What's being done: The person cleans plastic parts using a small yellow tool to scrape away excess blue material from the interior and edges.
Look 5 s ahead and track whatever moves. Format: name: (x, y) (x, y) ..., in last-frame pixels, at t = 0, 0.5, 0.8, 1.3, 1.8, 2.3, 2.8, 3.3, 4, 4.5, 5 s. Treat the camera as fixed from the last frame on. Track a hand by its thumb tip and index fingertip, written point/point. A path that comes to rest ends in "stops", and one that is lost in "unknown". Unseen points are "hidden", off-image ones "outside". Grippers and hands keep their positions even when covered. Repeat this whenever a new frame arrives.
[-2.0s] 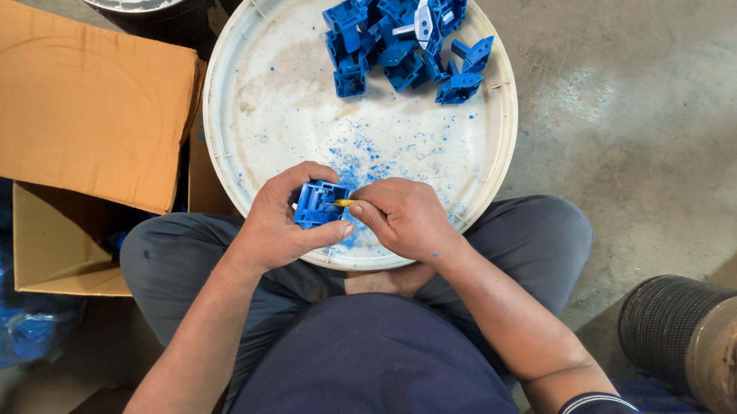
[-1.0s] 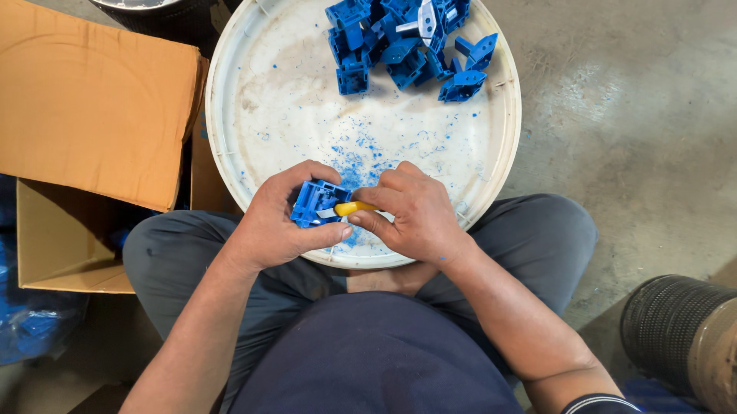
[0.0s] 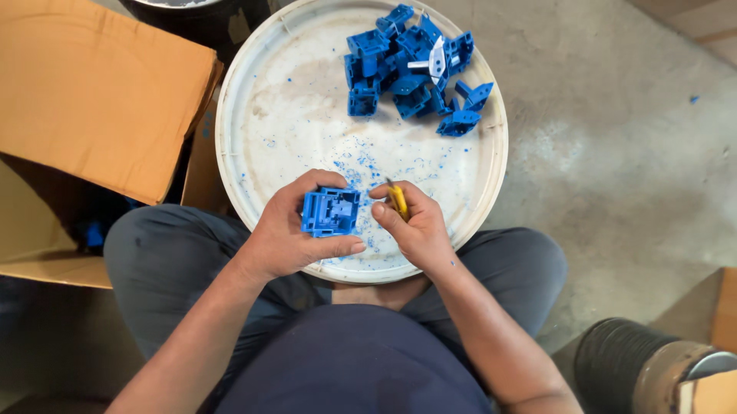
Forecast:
yellow utility knife: (397, 200) (385, 214) (397, 202) (375, 198) (374, 206) (363, 218) (379, 206) (376, 218) (366, 219) (368, 223) (368, 217)
blue plastic part: (330, 213) (355, 217) (353, 219) (339, 209) (333, 213) (332, 209) (323, 208) (323, 212) (322, 209) (319, 210) (332, 225)
left hand: (360, 249)/(348, 194) (355, 236)/(352, 198) (361, 238)/(354, 208) (359, 226)/(337, 189) (333, 222)/(330, 191) (330, 220)/(329, 191) (330, 225)/(316, 194) (340, 219)/(321, 188) (339, 211)/(321, 192) (331, 206)/(320, 192) (329, 205)/(344, 200)
right hand: (376, 209)/(374, 197) (362, 222)/(366, 192) (376, 208)/(370, 196) (377, 209)/(367, 191) (376, 211)/(374, 205) (369, 225)/(370, 226) (382, 214)/(374, 200) (348, 233)/(369, 211) (341, 230)/(373, 227) stops

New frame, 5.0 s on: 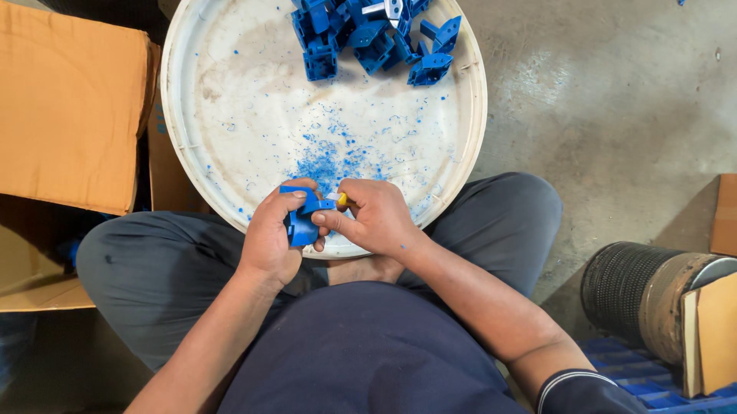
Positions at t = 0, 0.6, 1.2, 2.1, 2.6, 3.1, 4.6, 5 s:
yellow utility knife: (341, 200) (345, 207) (401, 166) (360, 122) (361, 191) hidden (341, 227) (340, 233)
blue plastic part: (304, 215) (308, 219) (31, 215) hidden hidden hidden hidden hidden
blue plastic part: (321, 62) (321, 62) (321, 62) (325, 141) (326, 217) (315, 226) (321, 237) (316, 231)
left hand: (296, 195)/(312, 186) (303, 197)/(317, 192) (57, 209)/(18, 200) (306, 217)/(290, 185) (325, 211)/(329, 191) (305, 196)/(321, 195) (323, 200)/(325, 200) (321, 194)/(322, 194)
right hand: (315, 220)/(351, 212) (320, 218)/(354, 218) (380, 175)/(381, 184) (341, 135)/(360, 130) (358, 200)/(346, 190) (342, 219)/(334, 206) (314, 270)/(347, 234) (312, 262)/(346, 236)

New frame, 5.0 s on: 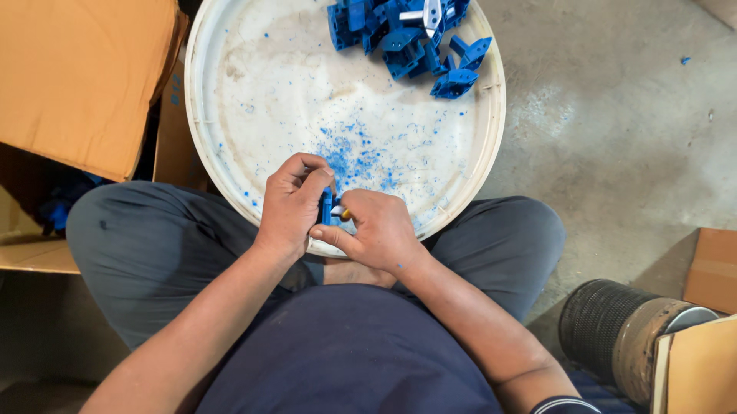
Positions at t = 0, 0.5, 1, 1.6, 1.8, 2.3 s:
left hand: (330, 172)/(331, 172) (334, 171)/(335, 171) (335, 171)/(336, 171) (333, 169)/(332, 169) (332, 169)/(332, 169) (321, 160)/(323, 164)
right hand: (312, 239)/(349, 218) (314, 239)/(356, 212) (315, 237)/(356, 221) (315, 233)/(356, 222) (315, 233)/(358, 225) (319, 222)/(353, 218)

